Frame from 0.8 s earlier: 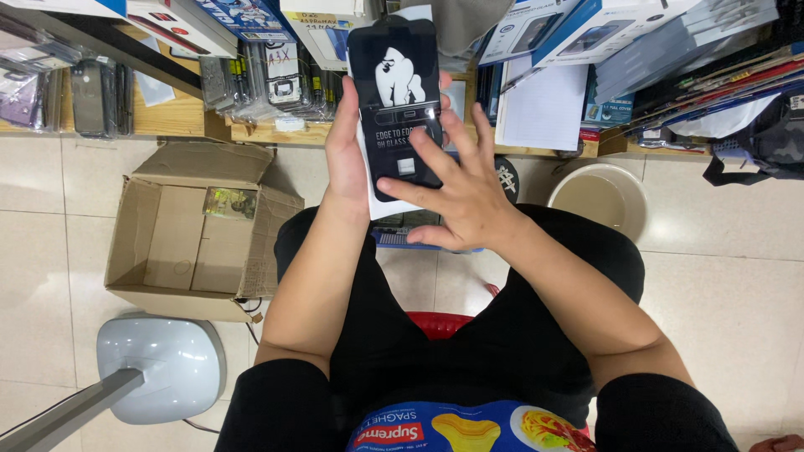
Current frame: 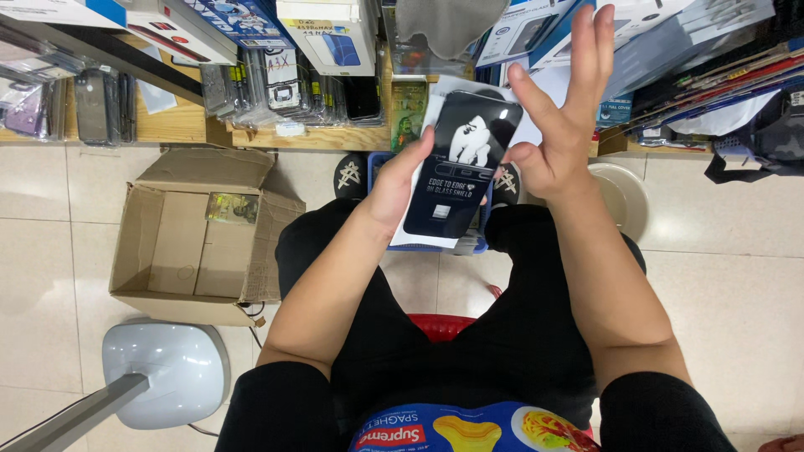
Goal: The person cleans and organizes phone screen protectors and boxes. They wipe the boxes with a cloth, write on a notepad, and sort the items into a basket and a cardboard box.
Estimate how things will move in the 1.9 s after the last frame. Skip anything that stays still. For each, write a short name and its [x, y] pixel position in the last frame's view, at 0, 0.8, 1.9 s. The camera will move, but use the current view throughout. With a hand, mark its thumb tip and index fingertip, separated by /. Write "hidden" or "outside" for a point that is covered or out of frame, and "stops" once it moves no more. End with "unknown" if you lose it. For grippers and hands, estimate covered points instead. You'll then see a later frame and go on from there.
black gorilla-print screen protector with white backing: [460, 163] [452, 164] [444, 153]
left hand: [429, 131]/[486, 145] [427, 126]/[482, 138] [404, 120]/[479, 142]
right hand: [513, 161]/[506, 81] [468, 207]/[436, 143] [498, 156]/[502, 70]

